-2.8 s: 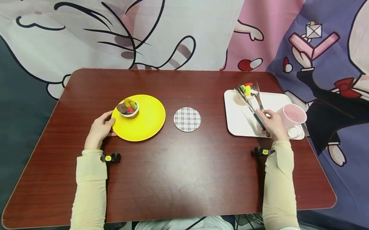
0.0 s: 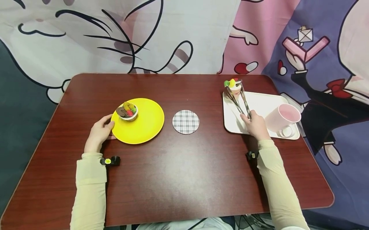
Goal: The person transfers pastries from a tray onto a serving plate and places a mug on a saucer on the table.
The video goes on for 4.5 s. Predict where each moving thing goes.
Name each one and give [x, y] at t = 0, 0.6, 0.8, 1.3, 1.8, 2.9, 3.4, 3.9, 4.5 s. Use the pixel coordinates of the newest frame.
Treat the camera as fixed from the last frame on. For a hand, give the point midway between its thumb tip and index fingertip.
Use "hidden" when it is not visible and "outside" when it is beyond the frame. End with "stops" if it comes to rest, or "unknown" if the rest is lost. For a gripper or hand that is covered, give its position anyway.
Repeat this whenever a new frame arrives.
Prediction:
metal tongs: [242, 104] [243, 108] [242, 107] [240, 107] [239, 105] [239, 105] [235, 89] [230, 82] [231, 87]
small pink cake with cream and fruit topping: [234, 87] [235, 92] [235, 91] [236, 89] [236, 87] [228, 75] [229, 74] [227, 70] [226, 71]
right hand: [246, 117] [248, 121] [246, 120] [245, 118] [244, 118] [242, 117] [236, 99] [231, 93] [234, 97]

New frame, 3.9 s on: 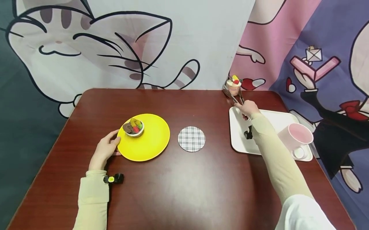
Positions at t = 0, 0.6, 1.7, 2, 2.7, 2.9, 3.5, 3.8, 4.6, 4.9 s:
metal tongs: [236, 98] [238, 102] [227, 115] [211, 120] [173, 138] [172, 140] [166, 145] [176, 145] [244, 129] [267, 134]
small pink cake with cream and fruit topping: [234, 86] [233, 87] [218, 95] [200, 100] [159, 123] [157, 129] [147, 133] stops
right hand: [238, 108] [241, 112] [233, 127] [217, 131] [182, 148] [181, 152] [179, 156] [190, 158] [252, 142] [272, 148]

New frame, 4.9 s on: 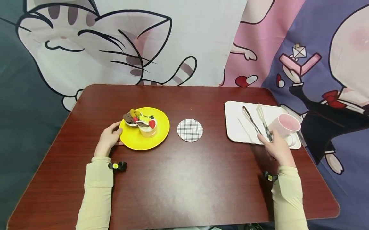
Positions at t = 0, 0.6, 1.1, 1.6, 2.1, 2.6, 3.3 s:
metal tongs: [259, 123] [259, 132] [262, 138] stops
pink mug: [284, 127] [284, 127] [284, 127] [284, 127] [284, 127] [283, 129] [271, 115]
right hand: [263, 136] [265, 143] [283, 142] [301, 140] [292, 141] [289, 138] [284, 127]

